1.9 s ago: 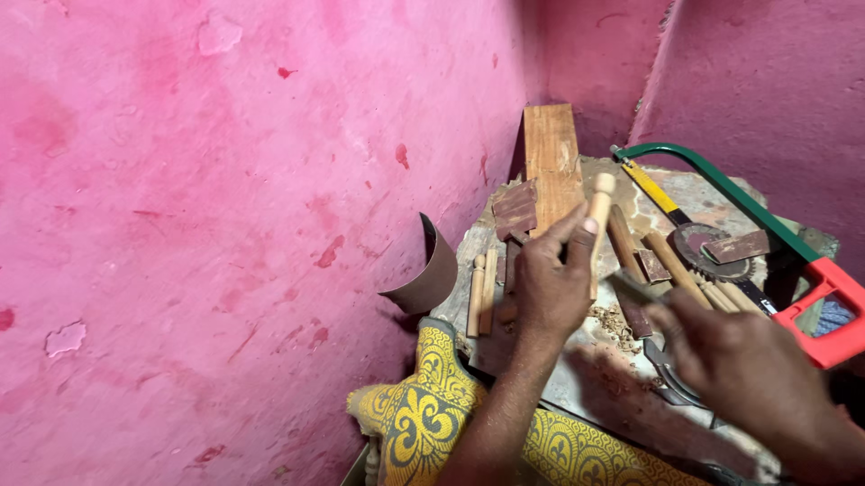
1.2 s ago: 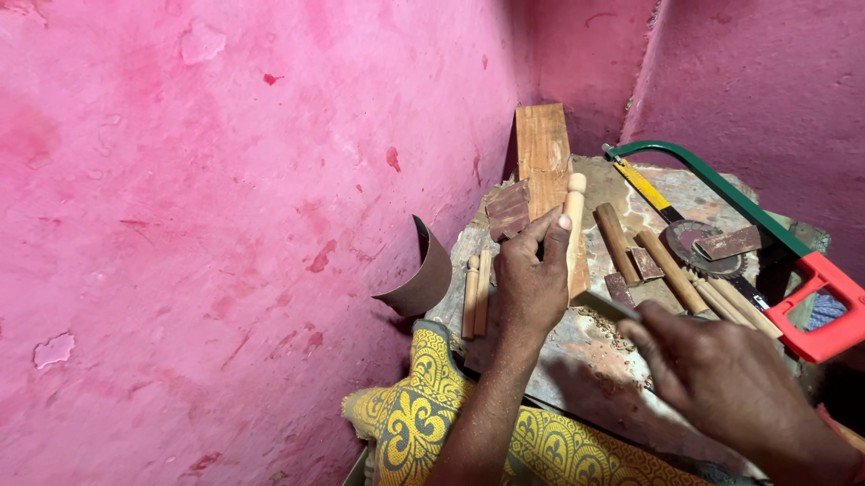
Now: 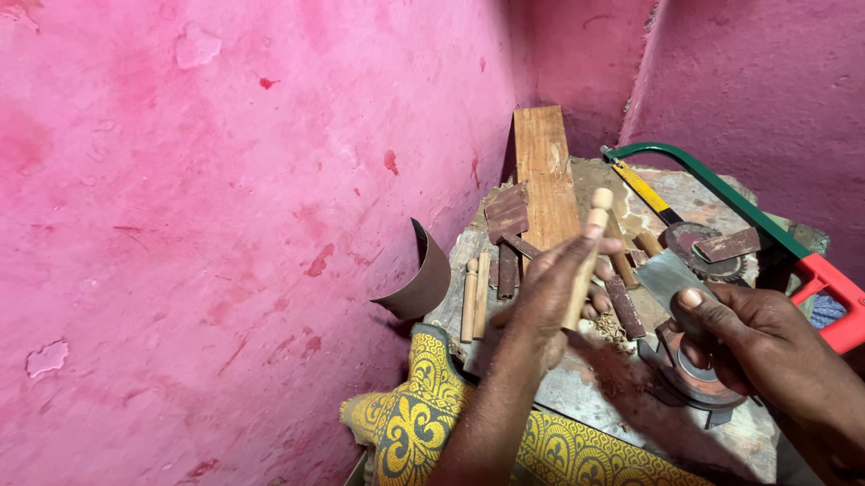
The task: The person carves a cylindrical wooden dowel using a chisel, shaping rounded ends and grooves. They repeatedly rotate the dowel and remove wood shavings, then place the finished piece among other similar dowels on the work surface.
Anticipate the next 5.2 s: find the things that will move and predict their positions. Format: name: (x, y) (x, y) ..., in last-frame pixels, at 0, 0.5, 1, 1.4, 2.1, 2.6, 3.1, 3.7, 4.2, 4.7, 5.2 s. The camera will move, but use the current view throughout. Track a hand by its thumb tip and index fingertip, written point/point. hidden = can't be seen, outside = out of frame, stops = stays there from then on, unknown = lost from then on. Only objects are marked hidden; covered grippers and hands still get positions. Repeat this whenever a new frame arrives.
pale wooden dowel with a carved rounded knob: (585, 261) (618, 276) (544, 259) (596, 280) (622, 290) (604, 280) (503, 240) (494, 287) (486, 292) (495, 299) (495, 299)
wide chisel with a wooden handle and blue collar: (696, 304) (687, 305) (684, 298) (745, 311) (807, 299) (815, 282) (821, 259) (839, 262) (838, 255) outside outside
left hand: (592, 235)/(615, 250) (651, 273)/(647, 279) (560, 237)/(568, 246) (610, 256)/(620, 266) (609, 263)/(637, 269) (597, 257)/(610, 266) (514, 240)/(504, 243) (505, 292)/(489, 284) (503, 299)/(482, 282) (703, 312)/(720, 288) (642, 263)/(652, 224)
right hand: (694, 299)/(683, 331) (674, 299)/(675, 319) (586, 371)/(592, 378) (672, 302)/(655, 264) (728, 286)/(718, 266) (731, 275)/(725, 254) (787, 249)/(759, 250) (776, 255)/(754, 243) (800, 247)/(784, 246) outside outside

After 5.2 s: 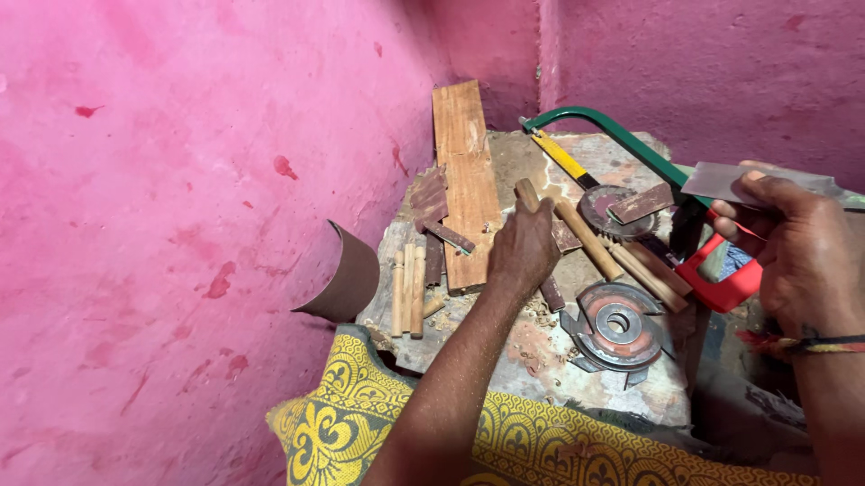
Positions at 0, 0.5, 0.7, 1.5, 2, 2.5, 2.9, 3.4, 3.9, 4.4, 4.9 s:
wide chisel with a wooden handle and blue collar: (814, 190) (808, 193) (804, 193) (780, 205) (685, 233) (676, 231) (689, 216) (732, 212) (789, 204) (801, 208) (790, 213)
plain brown wooden dowel: (588, 240) (588, 240) (589, 241) (520, 200) (477, 218) (498, 204) (490, 193) (505, 212) (519, 215) (525, 213) (527, 209)
left hand: (538, 237)/(543, 197) (603, 252)/(620, 250) (608, 253)/(618, 249) (476, 190)/(472, 177) (415, 209)/(439, 211) (444, 215)/(438, 202) (471, 220)/(447, 210) (516, 234)/(500, 210) (526, 232)/(512, 205) (544, 233)/(516, 223) (545, 229)/(516, 211)
right hand: (762, 180)/(749, 172) (750, 186)/(739, 176) (744, 185)/(735, 178) (712, 197)/(704, 189) (666, 209)/(648, 223) (658, 208)/(635, 220) (676, 196)/(648, 210) (704, 189)/(668, 201) (741, 175)/(703, 185) (728, 176)/(693, 184) (714, 183)/(684, 188)

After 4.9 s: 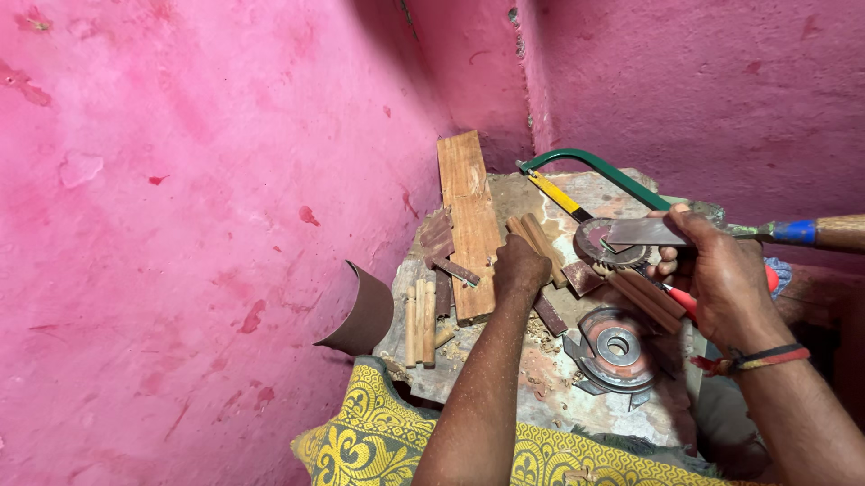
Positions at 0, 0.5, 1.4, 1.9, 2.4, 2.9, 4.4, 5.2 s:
pale wooden dowel with a carved rounded knob: (430, 324) (430, 324) hidden hidden (353, 245) (446, 252) (540, 288) (516, 277)
wide chisel with a wooden handle and blue collar: (746, 232) (734, 236) (658, 252) (647, 255) (630, 255) (634, 268) (617, 278) (580, 325)
plain brown wooden dowel: (527, 246) (525, 252) (441, 273) stops
left hand: (544, 262)/(517, 248) (545, 262)/(526, 253) (431, 317)/(420, 316) (422, 326)/(402, 329) (332, 243)/(354, 250) (425, 242)/(451, 242) (528, 259)/(542, 253) (496, 253)/(509, 242)
right hand: (679, 211)/(656, 217) (670, 218)/(654, 225) (670, 240)/(654, 250) (679, 272)/(664, 279) (661, 282)/(648, 285) (617, 261)/(615, 261) (560, 274)/(561, 260) (520, 315)/(517, 300)

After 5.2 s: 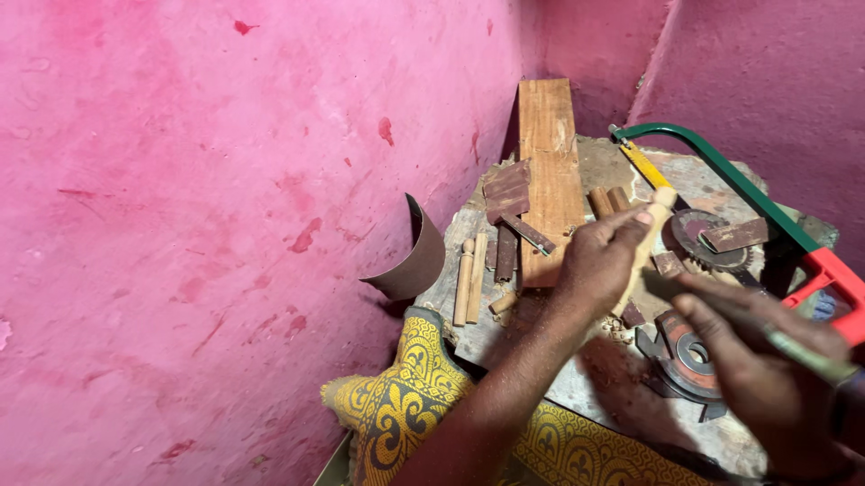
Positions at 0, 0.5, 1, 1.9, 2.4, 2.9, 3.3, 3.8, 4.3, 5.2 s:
pale wooden dowel with a carved rounded knob: (642, 252) (628, 248) (630, 246) (621, 219) (714, 235) (699, 242) (697, 246) (696, 253) (681, 226) (606, 232)
wide chisel with a wooden handle and blue collar: (777, 337) (751, 371) (769, 349) (793, 345) outside outside outside outside (834, 315) (786, 325)
left hand: (641, 219)/(649, 209) (631, 219)/(635, 212) (630, 219)/(632, 215) (621, 179)/(648, 210) (714, 250)/(712, 235) (693, 261)/(694, 234) (687, 262)/(683, 237) (684, 267)/(679, 242) (692, 237)/(684, 224) (670, 232)/(638, 221)
right hand: (681, 303)/(679, 283) (661, 324)/(666, 301) (673, 314)/(673, 295) (714, 286)/(718, 263) (832, 241)/(813, 213) (816, 249)/(841, 209) (786, 258)/(803, 231) (781, 267)/(755, 267) (734, 273)/(758, 236) (717, 275)/(707, 233)

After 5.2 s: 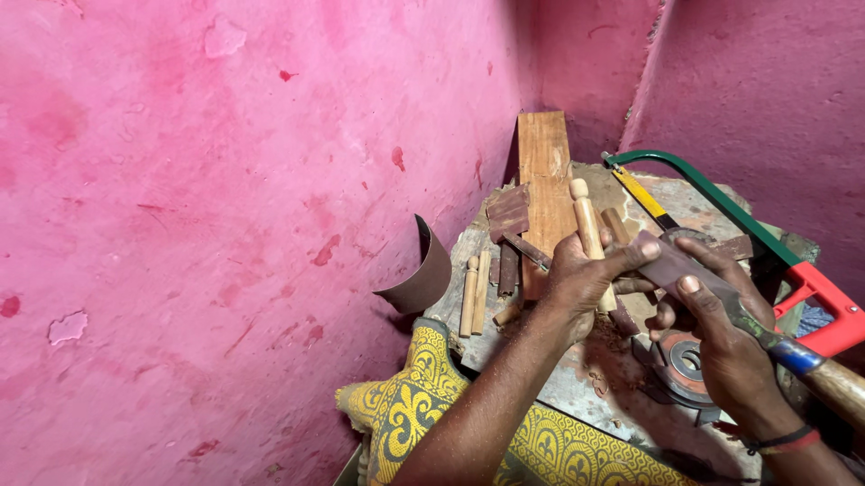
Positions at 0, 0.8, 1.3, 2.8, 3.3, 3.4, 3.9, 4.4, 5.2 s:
pale wooden dowel with a carved rounded knob: (592, 246) (546, 216) (534, 212) (523, 216) (518, 221) (517, 221) (552, 241) (513, 223) (510, 224)
wide chisel with a wooden handle and blue collar: (750, 324) (617, 328) (694, 304) (598, 346) (598, 348) (598, 348) (627, 336) (606, 338) (589, 349)
left hand: (647, 244)/(620, 236) (598, 214)/(568, 219) (523, 181)/(547, 192) (500, 170)/(518, 153) (494, 175)/(504, 153) (491, 174)/(495, 145) (522, 176)/(540, 160) (481, 161)/(494, 141) (478, 165)/(493, 150)
right hand: (688, 280)/(680, 245) (649, 323)/(599, 317) (704, 300)/(681, 270) (591, 346)/(584, 303) (594, 355)/(585, 313) (592, 354)/(584, 314) (618, 317)/(611, 319) (606, 351)/(596, 307) (586, 355)/(576, 321)

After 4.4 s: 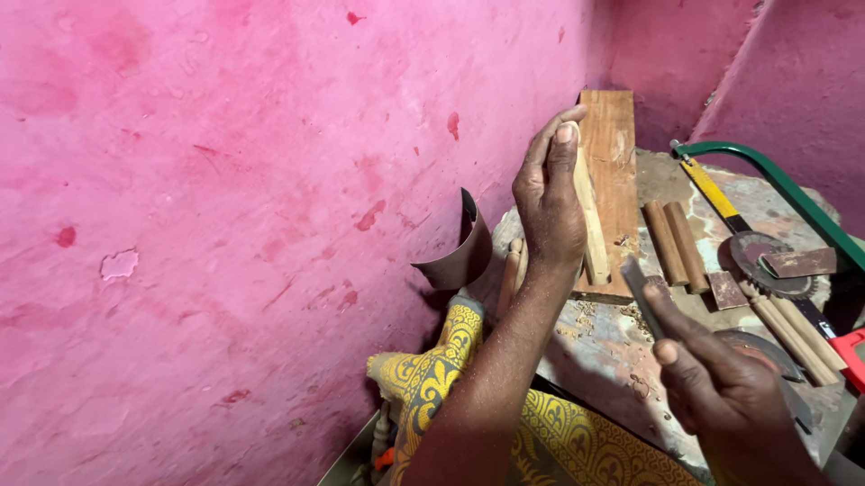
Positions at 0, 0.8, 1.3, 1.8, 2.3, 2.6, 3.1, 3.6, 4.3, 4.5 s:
pale wooden dowel with a carved rounded knob: (587, 207) (581, 207) (598, 220) (584, 207) (586, 211) (588, 214) (591, 219) (605, 219) (591, 212) (597, 215)
wide chisel with a wooden handle and blue collar: (665, 344) (643, 352) (672, 343) (658, 348) (647, 354) (647, 350) (650, 347) (759, 328) (648, 351) (652, 347)
left hand: (563, 133)/(579, 111) (557, 137)/(575, 122) (581, 153)/(598, 141) (552, 138)/(572, 121) (565, 140)/(582, 123) (566, 143)/(585, 129) (564, 147)/(580, 135) (572, 147)/(606, 133) (568, 144)/(586, 128) (569, 146)/(594, 133)
right hand: (665, 358)/(657, 309) (641, 360)/(631, 321) (668, 331)/(656, 335) (654, 363)/(647, 314) (643, 364)/(639, 320) (643, 357)/(634, 317) (645, 351)/(634, 312) (761, 303)/(747, 279) (646, 361)/(642, 317) (646, 355)/(640, 313)

